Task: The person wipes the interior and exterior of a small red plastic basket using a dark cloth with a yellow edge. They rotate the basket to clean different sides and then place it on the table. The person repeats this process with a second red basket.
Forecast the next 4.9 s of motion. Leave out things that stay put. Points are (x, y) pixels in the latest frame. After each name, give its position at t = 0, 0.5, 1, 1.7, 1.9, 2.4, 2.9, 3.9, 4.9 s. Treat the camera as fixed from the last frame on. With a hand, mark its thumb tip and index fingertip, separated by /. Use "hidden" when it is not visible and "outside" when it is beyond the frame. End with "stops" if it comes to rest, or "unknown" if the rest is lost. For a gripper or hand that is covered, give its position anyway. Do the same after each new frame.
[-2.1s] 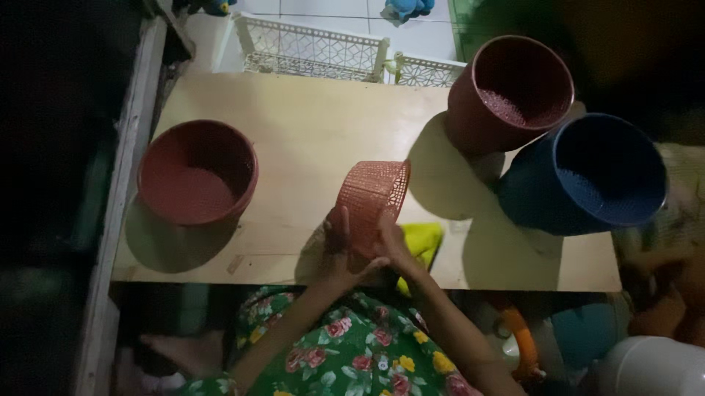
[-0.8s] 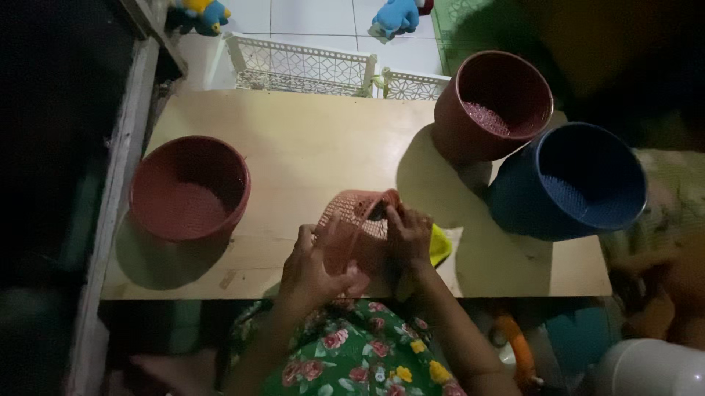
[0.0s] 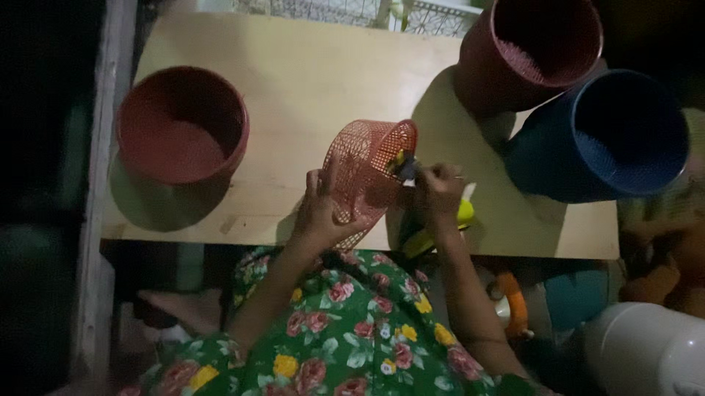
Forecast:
small red plastic basket: (368, 176) (373, 174) (373, 203) (369, 201) (376, 193) (370, 190) (371, 179) (363, 176) (393, 175)
dark cloth with yellow side: (432, 218) (420, 218) (406, 226) (416, 225) (418, 233) (416, 192) (409, 234) (384, 207) (504, 169)
left hand: (366, 224)/(330, 153) (365, 211)/(328, 153) (366, 226)/(348, 165) (366, 222)/(344, 165) (368, 218)/(343, 163) (360, 211)/(332, 159) (362, 207)/(330, 160) (344, 191)/(316, 153) (402, 222)/(395, 167)
right hand: (420, 175)/(421, 170) (368, 215)/(369, 201) (397, 180)/(399, 167) (402, 184)/(403, 168) (359, 231)/(354, 220) (411, 185)/(413, 176) (365, 232)/(364, 219) (387, 205)/(387, 196) (535, 176)/(544, 158)

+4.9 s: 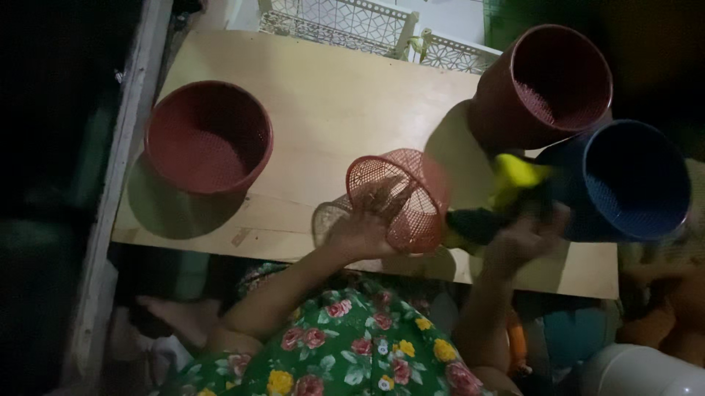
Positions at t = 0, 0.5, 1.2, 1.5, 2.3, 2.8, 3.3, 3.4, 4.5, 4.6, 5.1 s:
small red plastic basket: (399, 200) (370, 187) (360, 216) (357, 189) (357, 205) (366, 220) (349, 212) (352, 207) (351, 196) (353, 196) (360, 193)
dark cloth with yellow side: (507, 204) (421, 212) (395, 195) (371, 216) (380, 218) (405, 216) (401, 257) (426, 228) (379, 217) (380, 217) (414, 218)
left hand: (404, 247)/(402, 193) (390, 238)/(394, 218) (351, 257)/(354, 230) (350, 248)/(353, 222) (334, 214)/(344, 205) (346, 230)/(357, 222) (322, 215)/(330, 204) (320, 210)/(326, 193) (312, 200)/(322, 187) (315, 199)/(327, 185) (319, 200)/(327, 185)
right hand: (536, 213)/(545, 197) (420, 206)/(427, 204) (393, 200)/(393, 183) (369, 261)/(376, 242) (372, 236)/(379, 220) (399, 223)/(399, 210) (415, 223)/(415, 221) (438, 224)/(435, 220) (368, 237)/(370, 225) (368, 237)/(370, 225) (414, 218)/(421, 201)

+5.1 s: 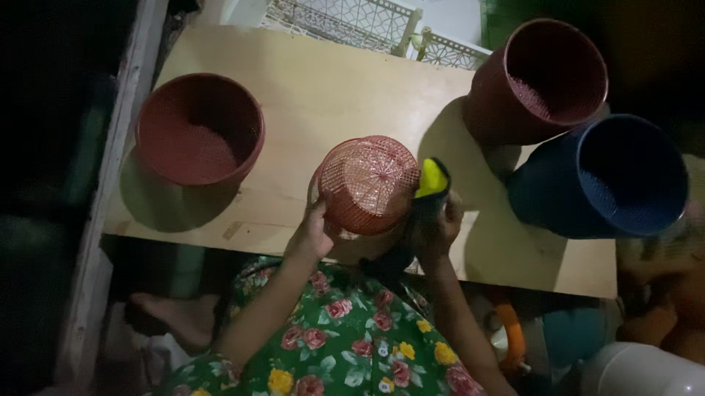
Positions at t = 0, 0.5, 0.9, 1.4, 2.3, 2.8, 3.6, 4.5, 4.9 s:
small red plastic basket: (368, 185) (369, 179) (361, 178) (375, 190) (389, 232) (344, 173) (352, 191) (382, 223) (380, 207)
dark cloth with yellow side: (423, 209) (419, 203) (401, 207) (417, 201) (431, 205) (463, 195) (423, 192) (426, 230) (382, 239)
left hand: (327, 191)/(334, 176) (329, 193)/(346, 186) (327, 202)/(342, 197) (352, 205)/(360, 192) (366, 226)/(376, 208) (333, 214)/(337, 192) (326, 210)/(326, 182) (361, 242)/(372, 220) (364, 254)/(375, 217)
right hand: (423, 209)/(430, 191) (424, 196)/(427, 182) (404, 214)/(412, 191) (410, 220)/(408, 207) (424, 216)/(422, 200) (475, 212)/(477, 209) (432, 202)/(439, 188) (417, 212)/(422, 201) (383, 242)/(388, 233)

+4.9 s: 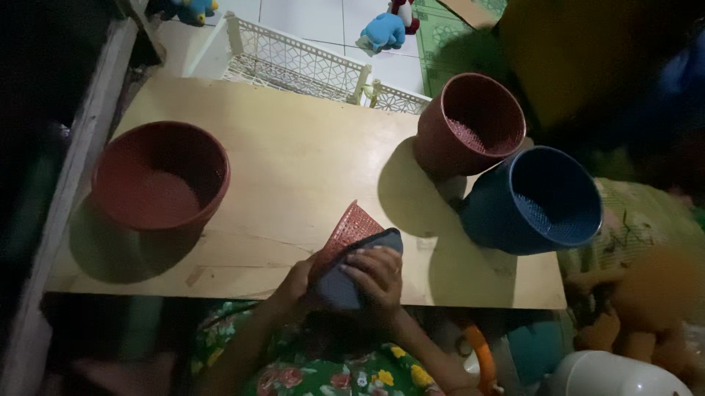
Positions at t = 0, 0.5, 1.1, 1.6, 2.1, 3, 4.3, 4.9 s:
small red plastic basket: (350, 242) (314, 215) (329, 240) (320, 233) (344, 263) (313, 220) (323, 250) (323, 254)
dark cloth with yellow side: (355, 273) (395, 262) (398, 250) (394, 259) (374, 260) (395, 251) (356, 265) (366, 240)
left hand: (339, 290)/(347, 253) (301, 259)/(308, 237) (305, 240)/(308, 219) (298, 245)/(301, 221) (325, 269)/(338, 253) (261, 226)/(275, 218) (323, 269)/(322, 264) (290, 249)/(297, 244)
right hand: (356, 276)/(359, 266) (417, 241)/(423, 231) (403, 237)/(413, 232) (407, 233)/(409, 226) (370, 258)/(371, 244) (408, 238)/(408, 229) (356, 262)/(364, 254) (370, 246)/(363, 228)

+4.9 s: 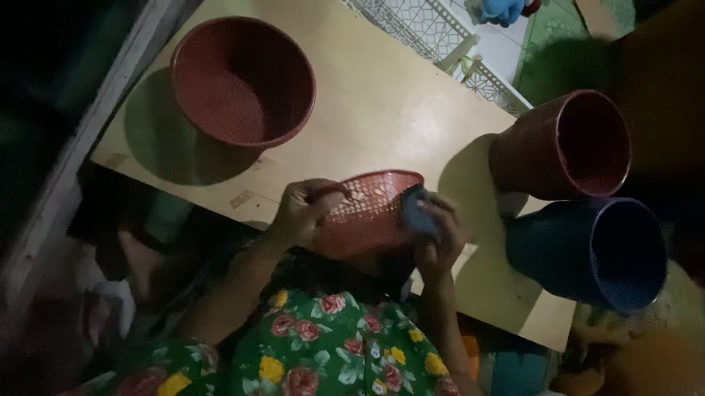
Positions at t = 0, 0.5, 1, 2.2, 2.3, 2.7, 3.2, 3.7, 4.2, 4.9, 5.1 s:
small red plastic basket: (368, 213) (377, 205) (370, 190) (374, 168) (385, 172) (378, 177) (408, 182) (395, 185) (390, 186) stops
dark cloth with yellow side: (419, 218) (408, 220) (429, 230) (444, 235) (456, 236) (423, 233) (459, 226) (443, 224) (424, 218) (418, 225) (393, 235)
left hand: (337, 196)/(345, 193) (344, 193)/(350, 186) (335, 183)/(338, 167) (347, 196)/(349, 176) (360, 211)/(364, 192) (356, 240)/(382, 227) (378, 248)/(349, 174) (386, 249)/(345, 166) (374, 229)/(365, 165) (374, 234)/(365, 166) (381, 231)/(362, 167)
right hand: (419, 225)/(420, 205) (405, 216)/(418, 199) (440, 224)/(448, 201) (465, 228)/(473, 218) (467, 233)/(479, 222) (440, 220)/(447, 217) (439, 216)/(447, 206) (426, 217)/(430, 214) (373, 198)/(380, 187) (382, 196)/(380, 187) (347, 240)/(339, 229)

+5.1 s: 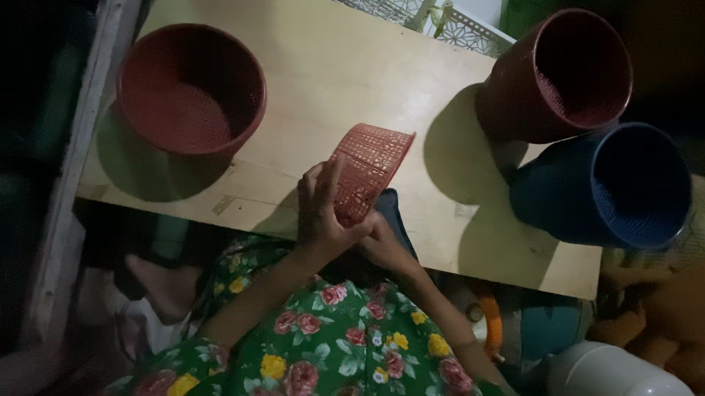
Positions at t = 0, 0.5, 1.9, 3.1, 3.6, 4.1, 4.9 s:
small red plastic basket: (369, 174) (377, 167) (353, 160) (620, 78) (582, 77) stops
dark cloth with yellow side: (391, 218) (419, 209) (418, 216) (416, 212) (416, 212) (405, 202) (440, 209)
small red plastic basket: (192, 90) (192, 90) (192, 90) (195, 98) (192, 90) (220, 95) (335, 146)
left hand: (373, 218)/(338, 158) (377, 228)/(341, 161) (346, 198)/(289, 143) (232, 156)/(230, 135) (236, 150)/(236, 142) (271, 165)/(276, 162) (327, 176)/(276, 146)
right hand: (345, 231)/(337, 221) (378, 178)/(380, 162) (395, 209)/(385, 195) (584, 116)/(580, 109) (580, 128)/(610, 137) (384, 207)/(401, 175) (473, 200)/(460, 183)

